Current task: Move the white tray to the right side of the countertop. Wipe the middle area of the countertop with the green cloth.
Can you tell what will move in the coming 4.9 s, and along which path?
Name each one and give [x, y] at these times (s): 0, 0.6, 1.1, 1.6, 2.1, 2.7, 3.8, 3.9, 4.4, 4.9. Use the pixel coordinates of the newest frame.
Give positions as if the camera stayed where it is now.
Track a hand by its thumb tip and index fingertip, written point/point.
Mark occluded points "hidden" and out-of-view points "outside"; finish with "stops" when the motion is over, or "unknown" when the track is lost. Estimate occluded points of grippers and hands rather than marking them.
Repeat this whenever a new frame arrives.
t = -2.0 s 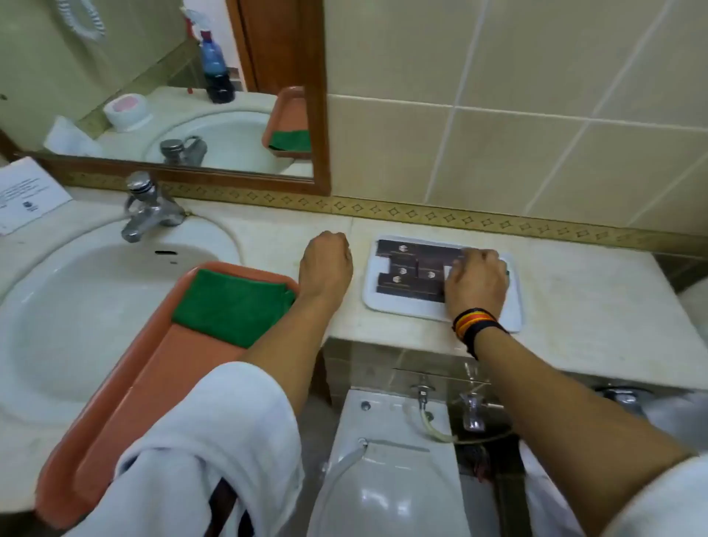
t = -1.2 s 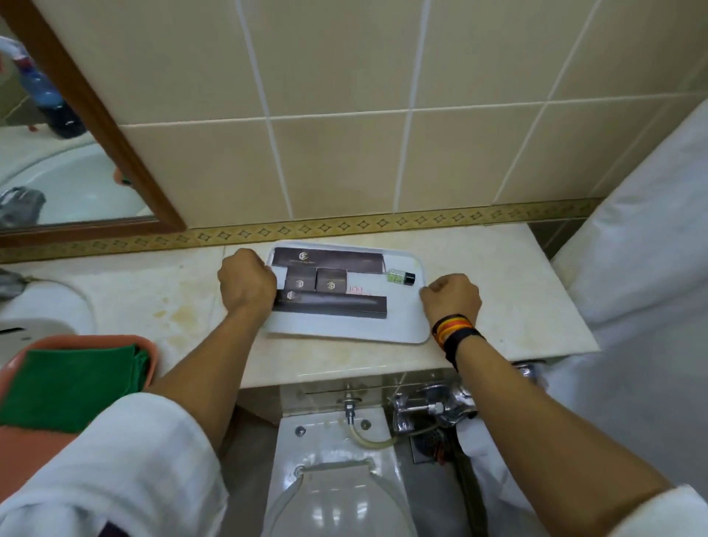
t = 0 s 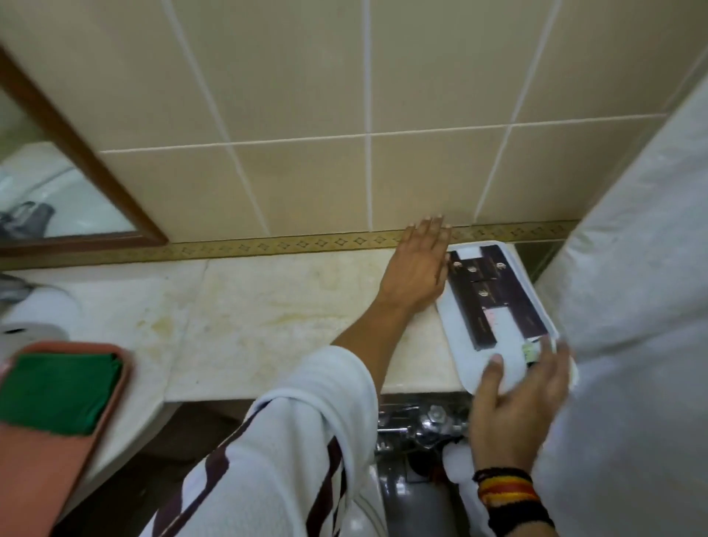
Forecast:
green cloth: [59, 391] [59, 391] [48, 393] [48, 327] [372, 334] [380, 331] [325, 290] [272, 312] [379, 280] [162, 296]
left hand: [443, 255]/[443, 225] [25, 338]/[11, 298] outside [2, 322]/outside [376, 367]/[358, 373] [184, 358]/[170, 331] [173, 354]/[153, 331] [172, 358]/[154, 333] [178, 357]/[155, 333] [176, 355]/[138, 327]
right hand: [499, 355]/[545, 338] [144, 315]/[148, 264] [53, 411]/[80, 395] [82, 351]/[92, 341] [393, 306]/[383, 295] [357, 327]/[377, 294] [293, 282]/[308, 258] [242, 308]/[249, 282] [351, 269]/[376, 253] [137, 310]/[122, 299]

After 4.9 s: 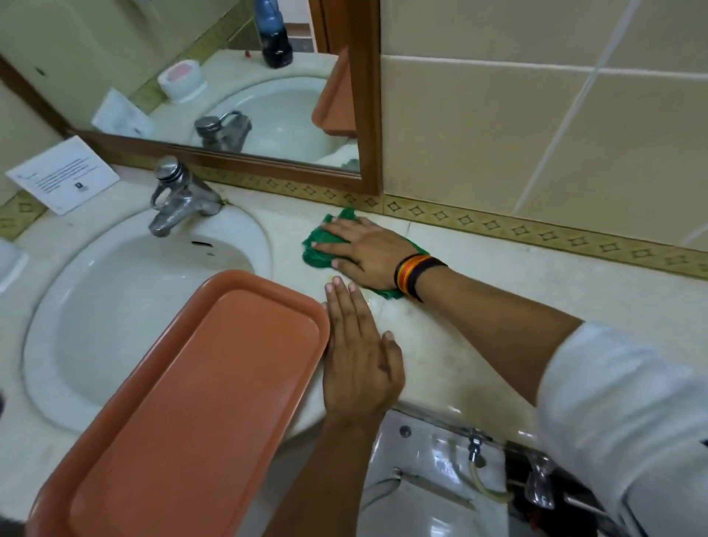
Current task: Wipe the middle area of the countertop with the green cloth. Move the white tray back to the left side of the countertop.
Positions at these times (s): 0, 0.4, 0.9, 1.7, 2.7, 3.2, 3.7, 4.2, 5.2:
green cloth: [356, 252] [415, 314] [561, 371] [477, 281] [574, 433] [417, 449] [213, 379] [206, 407] [206, 407]
left hand: [380, 334]/[346, 288] [374, 315]/[343, 282] [374, 320]/[351, 291] [375, 326]/[357, 290] [516, 339]/[484, 329] [376, 306]/[356, 296] [188, 323]/[199, 300] [499, 311]/[557, 248] outside
right hand: [337, 263]/[319, 244] [376, 326]/[356, 306] [525, 347]/[525, 309] [446, 267]/[460, 238] [578, 474]/[580, 483] [448, 430]/[458, 435] [292, 349]/[298, 344] [548, 390]/[656, 350] outside

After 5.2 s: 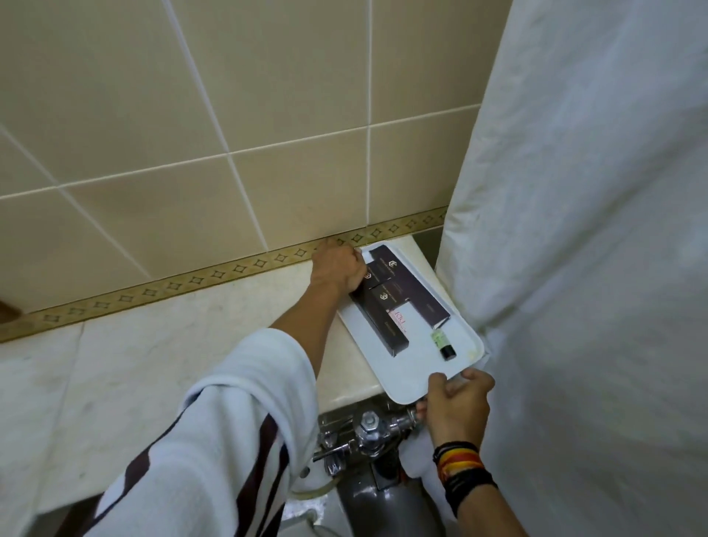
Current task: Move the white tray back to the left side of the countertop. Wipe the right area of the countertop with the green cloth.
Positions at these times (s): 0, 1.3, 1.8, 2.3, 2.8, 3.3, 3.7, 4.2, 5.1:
white tray with toiletries: [406, 319] [173, 366] stops
green cloth: outside outside outside outside [358, 373] [377, 291] [342, 308] [385, 352] outside
left hand: [357, 249]/[347, 266] outside outside outside [330, 324]/[326, 307] [318, 342]/[316, 309] [321, 334]/[312, 306] [325, 334]/[318, 309] [152, 428]/[161, 420]
right hand: [438, 378]/[457, 375] [102, 376]/[120, 367] outside [79, 422]/[103, 387] [382, 348]/[397, 330] [364, 279]/[364, 256] [321, 303]/[316, 280] [374, 342]/[383, 313] [186, 497]/[204, 484]

